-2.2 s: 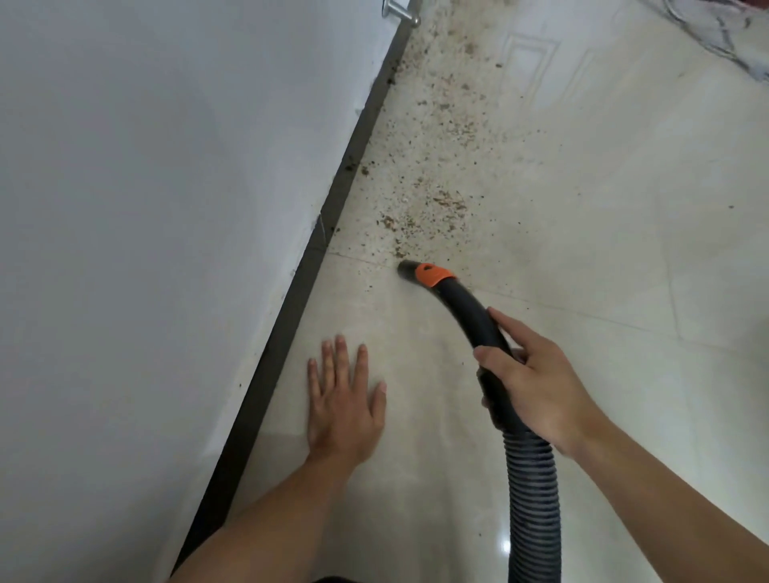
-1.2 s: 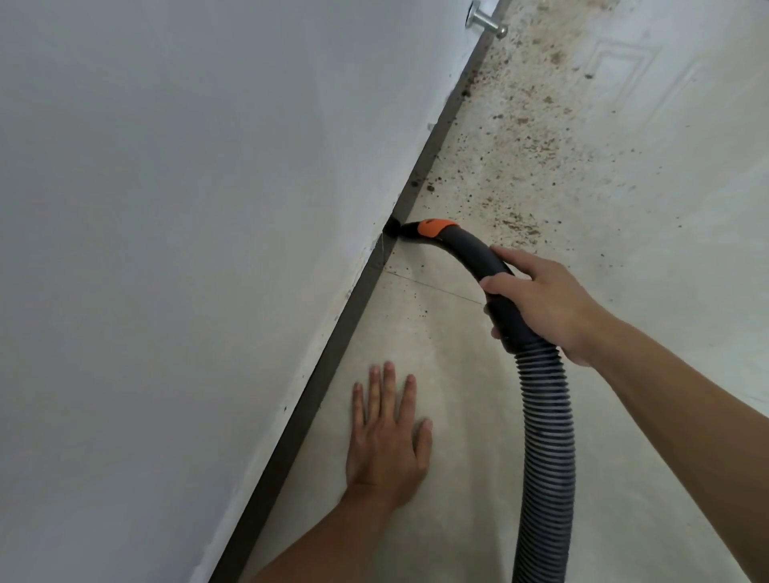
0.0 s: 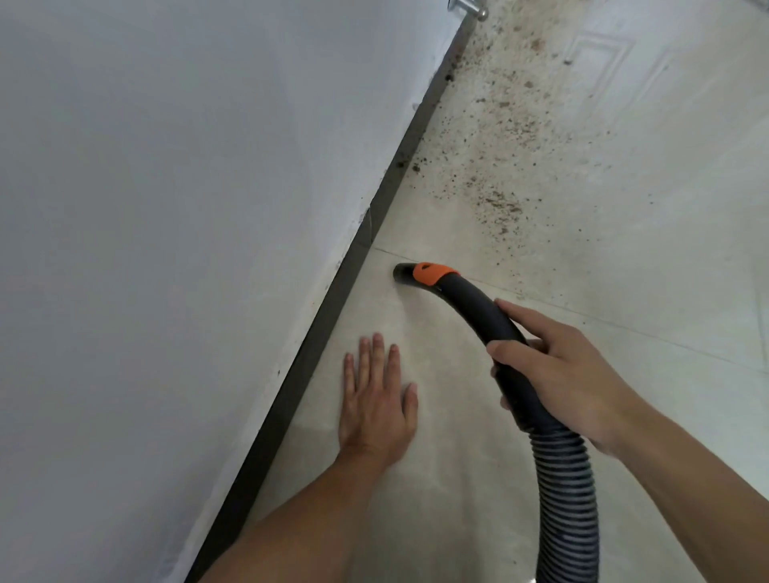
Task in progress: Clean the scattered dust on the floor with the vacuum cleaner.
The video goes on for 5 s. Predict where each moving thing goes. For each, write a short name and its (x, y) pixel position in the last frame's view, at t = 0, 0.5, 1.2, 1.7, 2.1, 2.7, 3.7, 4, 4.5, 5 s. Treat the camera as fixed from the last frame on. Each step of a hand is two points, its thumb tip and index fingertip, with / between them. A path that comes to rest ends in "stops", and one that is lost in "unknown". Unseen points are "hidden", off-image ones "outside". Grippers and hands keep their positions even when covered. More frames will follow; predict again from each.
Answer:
vacuum hose with black and orange nozzle: (496, 329) (623, 540) (595, 400) (592, 272) (585, 239) (570, 273) (527, 414) (528, 416) (572, 339) (568, 268)
left hand: (410, 384)/(390, 346) (407, 386)/(385, 349) (447, 331)/(418, 301) (452, 323)/(419, 297) (448, 319)/(415, 294) (450, 317)/(415, 297) (539, 470)/(500, 443) (541, 460)/(508, 446) (580, 368)/(557, 359) (571, 297)/(561, 287)
right hand: (488, 346)/(485, 299) (607, 578)/(623, 503) (587, 419)/(601, 366) (585, 277)/(598, 251) (570, 256)/(570, 250) (548, 279)/(547, 312) (622, 269)/(622, 246) (630, 271)/(629, 247) (637, 267)/(628, 251) (640, 268)/(631, 253)

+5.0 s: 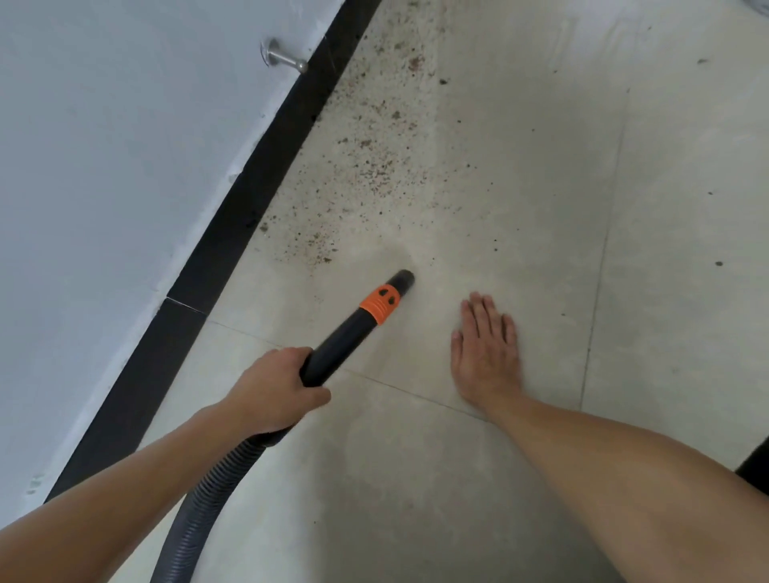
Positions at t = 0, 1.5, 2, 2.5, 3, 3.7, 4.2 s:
vacuum hose with black and orange nozzle: (326, 359) (373, 255) (347, 265) (348, 207) (324, 256) (283, 349) (258, 306)
left hand: (325, 391)/(309, 384) (373, 288)/(360, 278) (355, 296)/(339, 290) (363, 228)/(338, 226) (333, 281)/(316, 277) (291, 379)/(276, 376) (267, 332)/(247, 329)
right hand: (460, 331)/(470, 307) (461, 333)/(473, 308) (468, 253)/(486, 234) (464, 253)/(486, 232) (465, 250)/(487, 230) (439, 264)/(448, 240) (430, 271)/(442, 246)

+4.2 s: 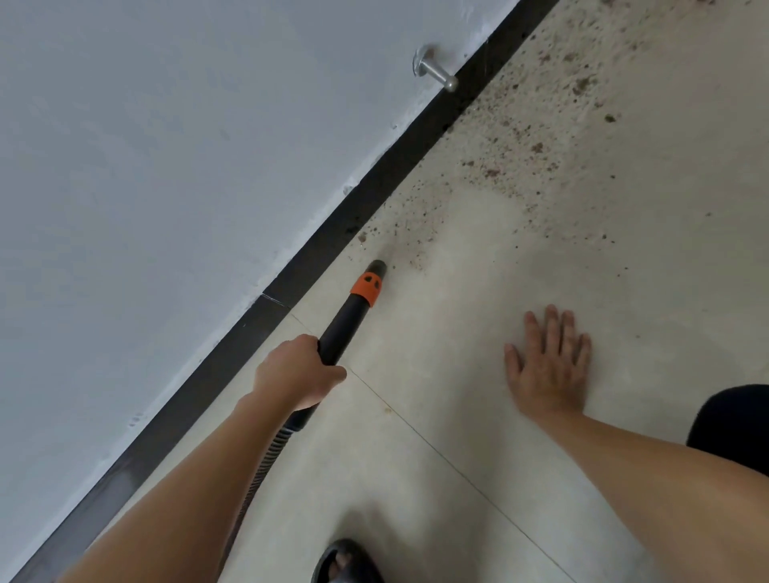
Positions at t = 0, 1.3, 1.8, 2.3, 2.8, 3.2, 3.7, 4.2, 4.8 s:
vacuum hose with black and orange nozzle: (334, 339) (388, 192) (255, 443) (301, 369) (391, 218) (305, 304) (361, 231) (325, 341) (433, 213)
left hand: (336, 369)/(319, 358) (392, 222)/(377, 210) (255, 483)/(240, 478) (304, 400)/(292, 397) (392, 247)/(385, 244) (304, 337)/(294, 335) (361, 264)/(352, 263) (319, 374)/(306, 362) (435, 247)/(426, 237)

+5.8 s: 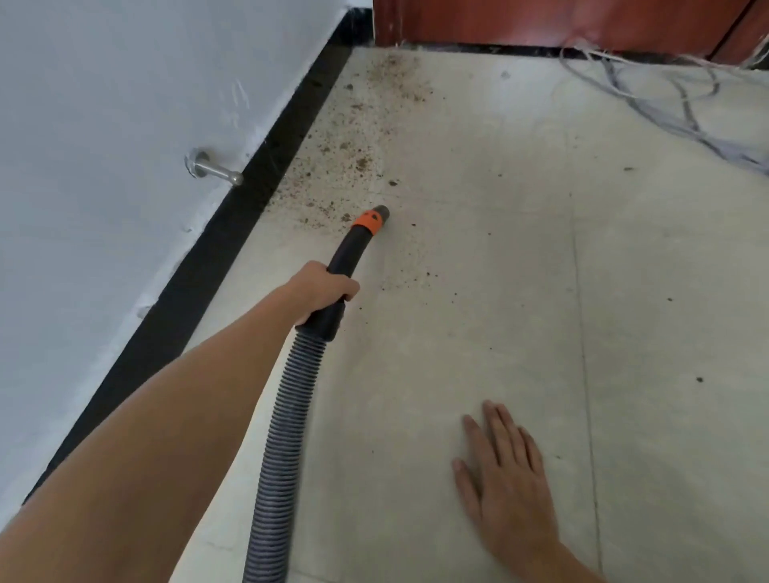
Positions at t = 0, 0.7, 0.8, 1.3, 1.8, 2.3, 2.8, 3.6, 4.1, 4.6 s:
vacuum hose with black and orange nozzle: (342, 263) (244, 439) (239, 485) (367, 291) (350, 327) (369, 352) (369, 380) (443, 449) (414, 410) (456, 248)
left hand: (354, 300)/(340, 292) (245, 491)/(234, 484) (237, 540)/(225, 530) (374, 327)/(366, 326) (351, 366)/(345, 365) (368, 391)/(360, 390) (368, 419)/(357, 414) (438, 495)/(420, 477) (416, 458)/(396, 442) (464, 284)/(446, 280)
right hand: (461, 456)/(470, 424) (466, 454)/(474, 426) (466, 455)/(475, 428) (461, 462)/(471, 422) (463, 461)/(473, 421) (463, 459)/(472, 423) (463, 459)/(473, 421) (641, 469)/(634, 430) (618, 465)/(613, 433) (519, 314)/(523, 296)

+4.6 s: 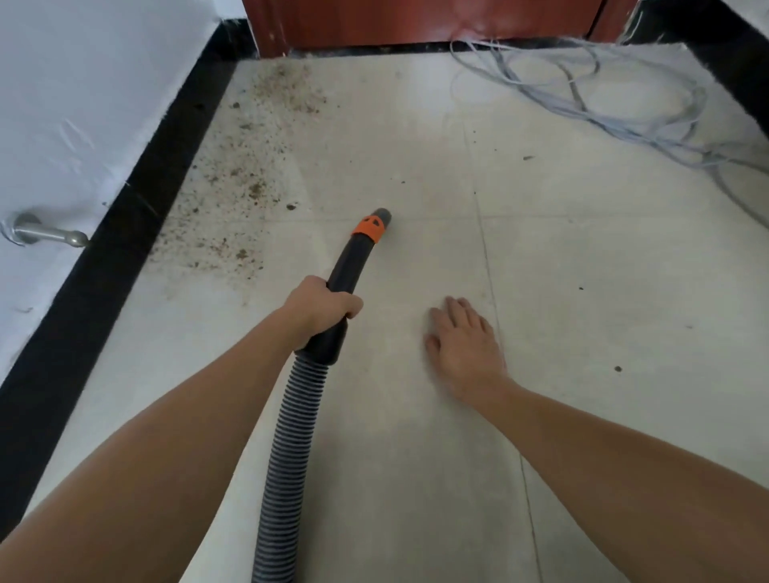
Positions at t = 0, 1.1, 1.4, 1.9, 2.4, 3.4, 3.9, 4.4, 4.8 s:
vacuum hose with black and orange nozzle: (344, 276) (181, 275) (209, 203) (192, 250) (181, 359) (237, 213) (259, 257) (286, 175) (253, 293)
left hand: (356, 317)/(343, 312) (199, 300)/(191, 304) (224, 224)/(219, 231) (207, 272)/(197, 274) (200, 387)/(189, 390) (253, 239)/(249, 245) (274, 283)/(269, 285) (299, 200)/(294, 201) (268, 318)/(260, 319)
right hand: (431, 331)/(435, 309) (335, 255)/(349, 239) (337, 259)/(351, 246) (342, 262)/(353, 248) (335, 260)/(346, 249) (357, 259)/(356, 248) (360, 259)/(361, 248) (396, 245)/(396, 233) (397, 245)/(399, 236)

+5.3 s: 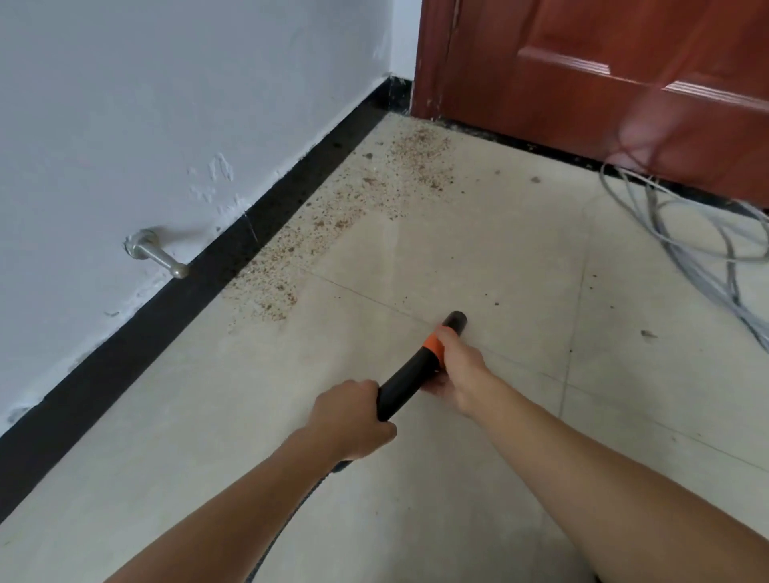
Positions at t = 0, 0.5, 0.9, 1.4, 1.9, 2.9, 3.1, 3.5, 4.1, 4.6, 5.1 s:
vacuum hose with black and orange nozzle: (392, 396) (473, 379) (440, 365) (439, 405) (415, 390) (305, 343) (296, 339) (344, 363) (308, 395) (294, 394) (310, 394)
left hand: (388, 422)/(378, 408) (441, 448)/(434, 414) (439, 425)/(418, 401) (289, 391)/(279, 389) (246, 419)/(238, 400) (199, 431)/(184, 416) (197, 431)/(184, 415) (195, 433)/(184, 417) (194, 430)/(180, 411) (191, 433)/(182, 418) (200, 427)/(186, 410)
right hand: (434, 328)/(431, 349) (497, 309)/(490, 316) (451, 300)/(448, 306) (444, 328)/(448, 319) (423, 319)/(432, 313) (271, 291)/(272, 289) (255, 293)/(256, 293) (290, 313)/(291, 308) (255, 337)/(255, 330) (255, 328)/(265, 319) (302, 326)/(312, 318)

